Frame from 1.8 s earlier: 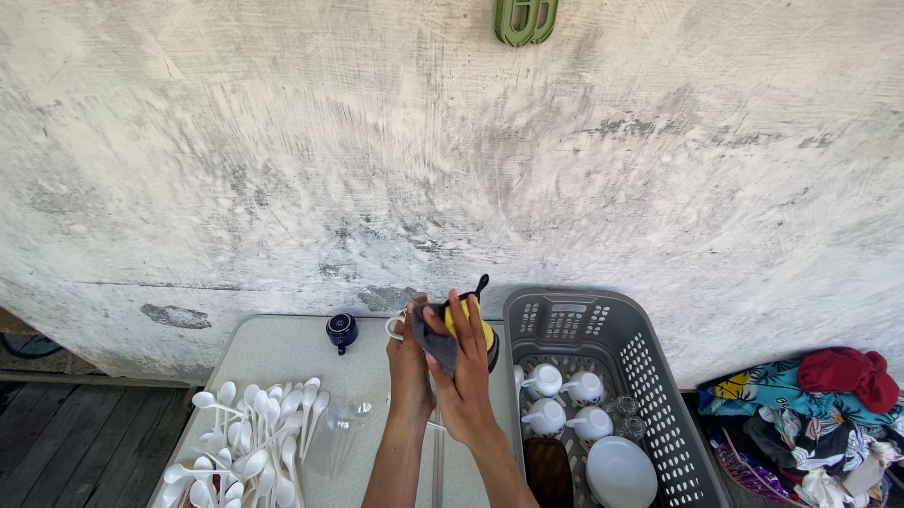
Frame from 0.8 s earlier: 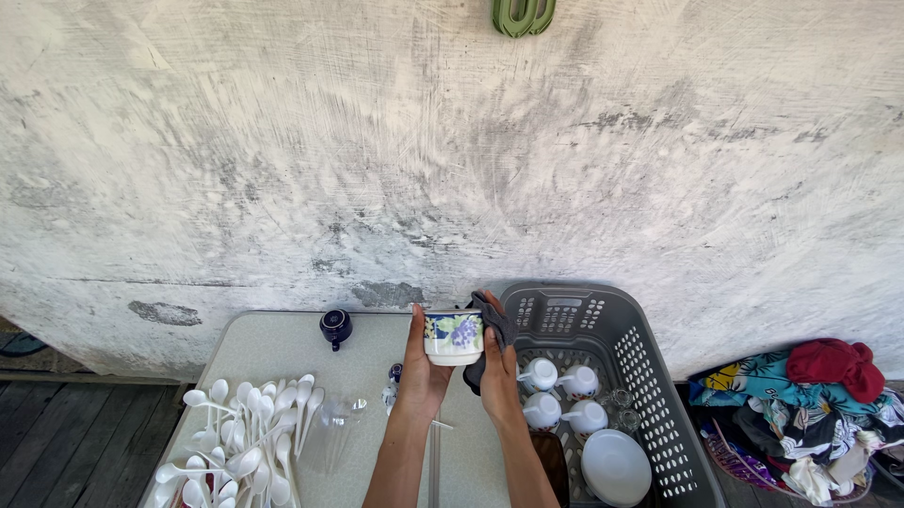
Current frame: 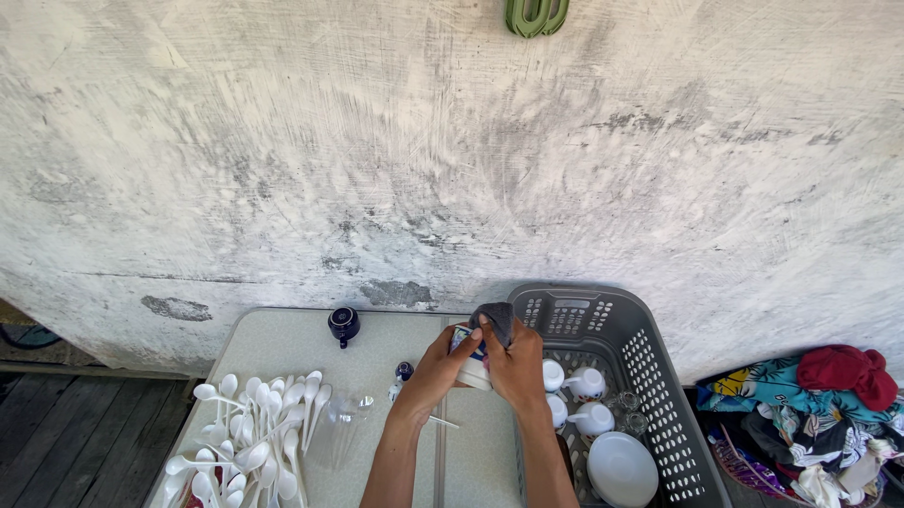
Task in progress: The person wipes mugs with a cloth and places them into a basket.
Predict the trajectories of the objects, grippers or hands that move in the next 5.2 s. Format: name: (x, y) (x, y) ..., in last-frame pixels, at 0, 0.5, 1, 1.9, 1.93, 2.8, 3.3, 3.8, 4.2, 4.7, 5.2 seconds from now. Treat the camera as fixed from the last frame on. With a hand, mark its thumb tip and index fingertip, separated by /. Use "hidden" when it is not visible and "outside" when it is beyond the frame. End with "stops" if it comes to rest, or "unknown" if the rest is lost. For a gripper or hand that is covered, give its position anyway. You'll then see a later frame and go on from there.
white floral mug: (473, 354) (459, 332) (459, 329) (445, 329) (446, 329) (433, 330) (450, 331) (453, 329) (441, 325) (452, 339) (458, 344)
gray and yellow cloth: (494, 322) (493, 324) (490, 326) (472, 333) (478, 332) (454, 339) (478, 326) (486, 326) (461, 339) (493, 334) (502, 330)
left hand: (475, 332)/(480, 336) (431, 310)/(456, 304) (436, 310)/(447, 299) (422, 309)/(434, 298) (419, 309)/(434, 298) (420, 313)/(433, 303) (431, 314)/(444, 302) (423, 309)/(445, 294) (434, 315)/(436, 292) (426, 331)/(445, 299) (419, 325)/(454, 317)
right hand: (483, 319)/(486, 337) (495, 325)/(495, 290) (489, 325)/(490, 289) (464, 335)/(470, 295) (468, 331)/(471, 293) (442, 350)/(438, 315) (474, 329)/(474, 295) (488, 319)/(484, 284) (448, 355)/(444, 309) (509, 316)/(494, 302) (497, 318)/(490, 302)

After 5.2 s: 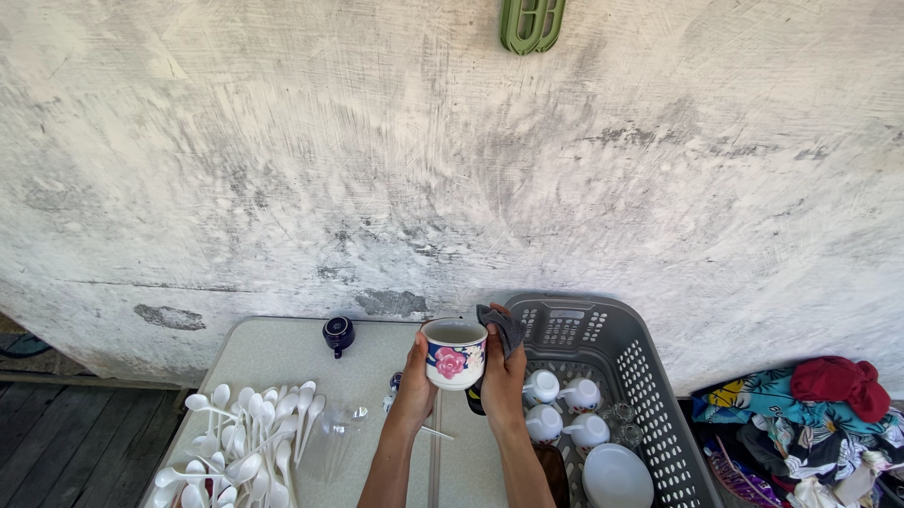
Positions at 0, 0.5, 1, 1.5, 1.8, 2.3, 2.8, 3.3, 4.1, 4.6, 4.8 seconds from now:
white floral mug: (455, 353) (453, 343) (413, 333) (433, 349) (424, 350) (430, 355) (431, 355) (434, 350) (427, 350) (432, 348) (429, 341)
gray and yellow cloth: (499, 339) (506, 340) (487, 373) (455, 335) (446, 338) (455, 341) (449, 353) (459, 408) (447, 335) (460, 405) (458, 392)
left hand: (416, 334)/(450, 325) (472, 360)/(443, 322) (373, 327)/(413, 314) (411, 317)/(448, 333) (401, 318)/(436, 335) (406, 321)/(440, 346) (414, 325)/(436, 343) (420, 335)/(435, 319) (408, 316)/(435, 336) (421, 335)/(430, 320) (426, 344)/(425, 318)
right hand: (494, 327)/(487, 311) (497, 329)/(496, 312) (509, 344)/(497, 333) (476, 346)/(477, 308) (458, 369)/(458, 323) (462, 351)/(460, 335) (445, 365)/(438, 350) (447, 359)/(433, 357) (460, 352)/(441, 339) (451, 355)/(434, 354) (461, 347)/(445, 345)

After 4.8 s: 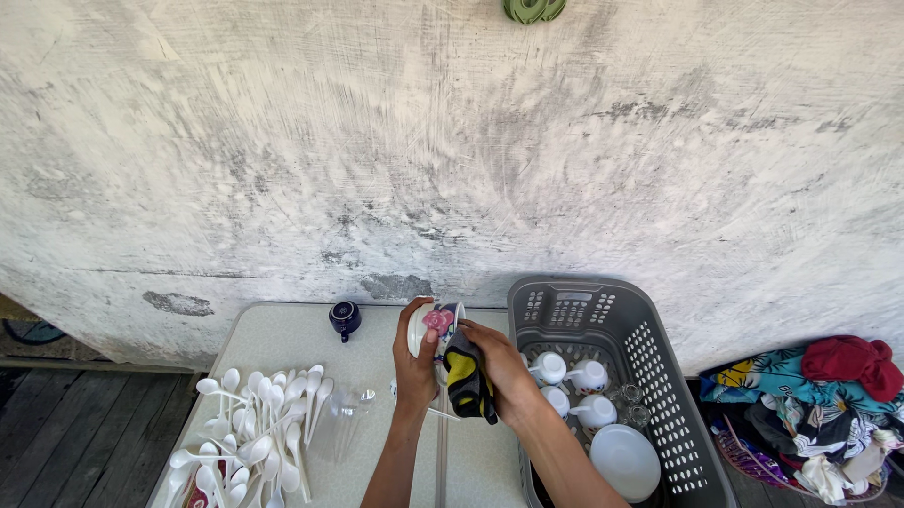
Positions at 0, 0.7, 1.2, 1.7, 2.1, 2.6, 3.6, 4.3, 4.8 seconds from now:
gray and yellow cloth: (465, 377) (463, 326) (482, 340) (450, 326) (452, 330) (513, 339) (456, 337) (475, 382) (450, 319)
left hand: (432, 329)/(430, 303) (417, 307)/(450, 340) (411, 306)/(447, 334) (410, 304)/(443, 332) (417, 307)/(438, 336) (382, 307)/(423, 325) (418, 313)/(437, 350) (420, 318)/(446, 310) (399, 312)/(436, 334)
right hand: (468, 332)/(451, 330) (472, 340)/(465, 328) (488, 318)/(485, 306) (460, 353)/(446, 331) (468, 350)/(460, 343) (513, 308)/(493, 309) (460, 356)/(460, 353) (470, 331)/(452, 335) (468, 338)/(451, 324)

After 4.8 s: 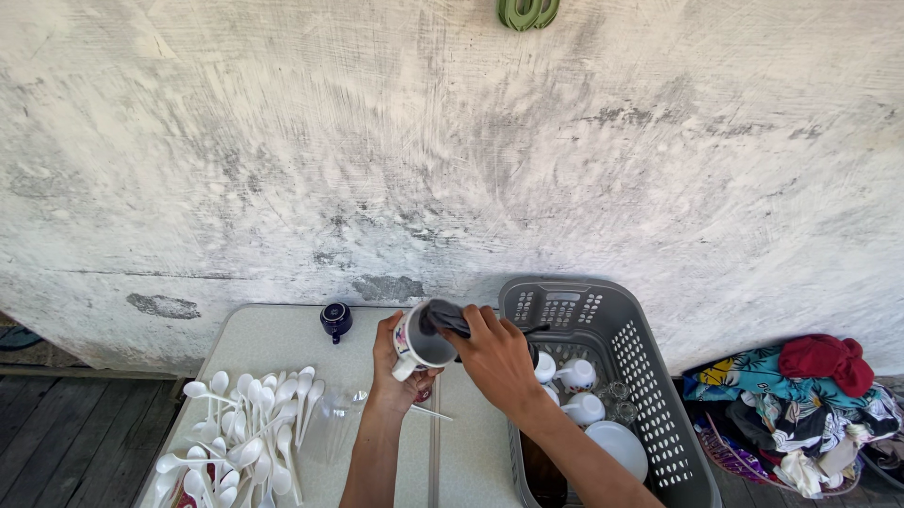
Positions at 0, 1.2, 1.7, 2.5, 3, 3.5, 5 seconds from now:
white floral mug: (425, 336) (436, 345) (438, 347) (445, 326) (445, 342) (443, 334) (412, 336)
gray and yellow cloth: (445, 320) (454, 348) (474, 405) (489, 334) (482, 331) (473, 338) (436, 344)
left hand: (393, 314)/(431, 336) (417, 318)/(441, 327) (427, 322)/(440, 324) (438, 320)/(427, 319) (445, 337)/(456, 318) (421, 324)/(438, 303) (409, 312)/(416, 310)
right hand: (462, 339)/(446, 325) (459, 365)/(457, 358) (460, 363)/(457, 360) (480, 330)/(491, 305) (477, 323)/(477, 302) (477, 335)/(477, 313) (439, 358)/(434, 330)

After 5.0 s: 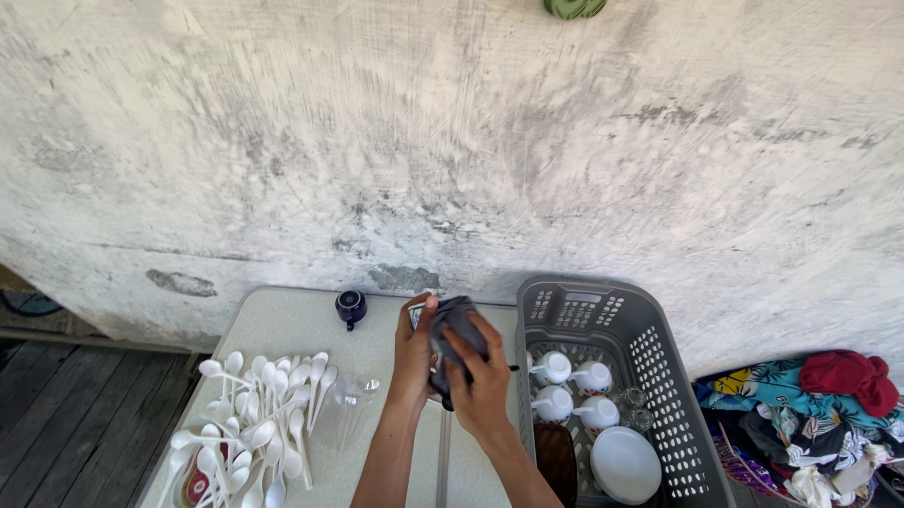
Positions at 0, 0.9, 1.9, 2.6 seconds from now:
white floral mug: (429, 327) (380, 350) (341, 346) (332, 368)
gray and yellow cloth: (455, 339) (405, 383) (363, 349) (396, 427)
left hand: (429, 303)/(434, 301) (386, 351)/(356, 332) (318, 328)/(347, 336) (309, 353)/(334, 357)
right hand: (457, 353)/(454, 324) (411, 360)/(412, 343) (370, 347)/(371, 328) (390, 414)/(395, 394)

